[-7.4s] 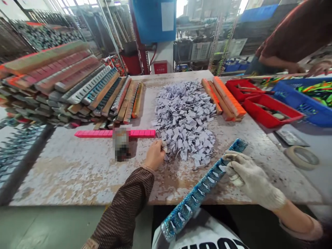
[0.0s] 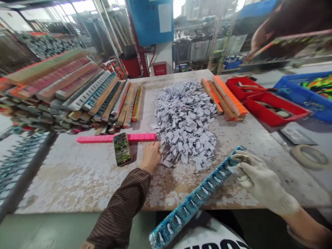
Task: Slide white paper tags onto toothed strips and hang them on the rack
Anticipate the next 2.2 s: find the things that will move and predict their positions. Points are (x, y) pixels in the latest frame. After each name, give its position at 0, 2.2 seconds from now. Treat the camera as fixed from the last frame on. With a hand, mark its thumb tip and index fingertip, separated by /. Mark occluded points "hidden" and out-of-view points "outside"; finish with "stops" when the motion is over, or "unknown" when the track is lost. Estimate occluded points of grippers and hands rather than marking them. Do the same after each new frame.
left hand: (159, 151)/(162, 149) (192, 180)/(189, 180)

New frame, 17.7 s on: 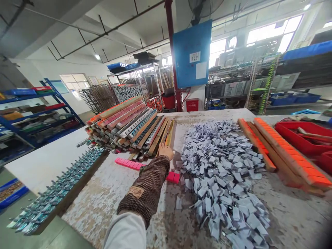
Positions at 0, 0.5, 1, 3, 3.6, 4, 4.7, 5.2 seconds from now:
orange toothed strip: (170, 133) (180, 137) (200, 145) outside outside outside outside outside

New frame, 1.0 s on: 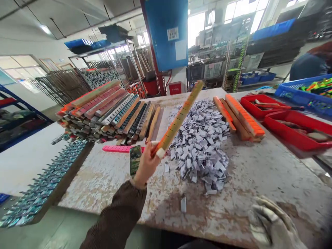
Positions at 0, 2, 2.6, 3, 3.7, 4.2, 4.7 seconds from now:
orange toothed strip: (177, 120) (226, 191) (222, 195) (224, 197) (228, 189) (226, 187) (226, 191)
white paper tag: hidden (218, 224) (219, 243) outside (210, 227) stops
left hand: (164, 152)/(160, 146) (214, 229)/(204, 232) outside outside (213, 235)/(207, 219) (210, 235)/(208, 225) (216, 236)/(207, 218)
right hand: (254, 216)/(254, 207) (217, 219)/(212, 215) unknown

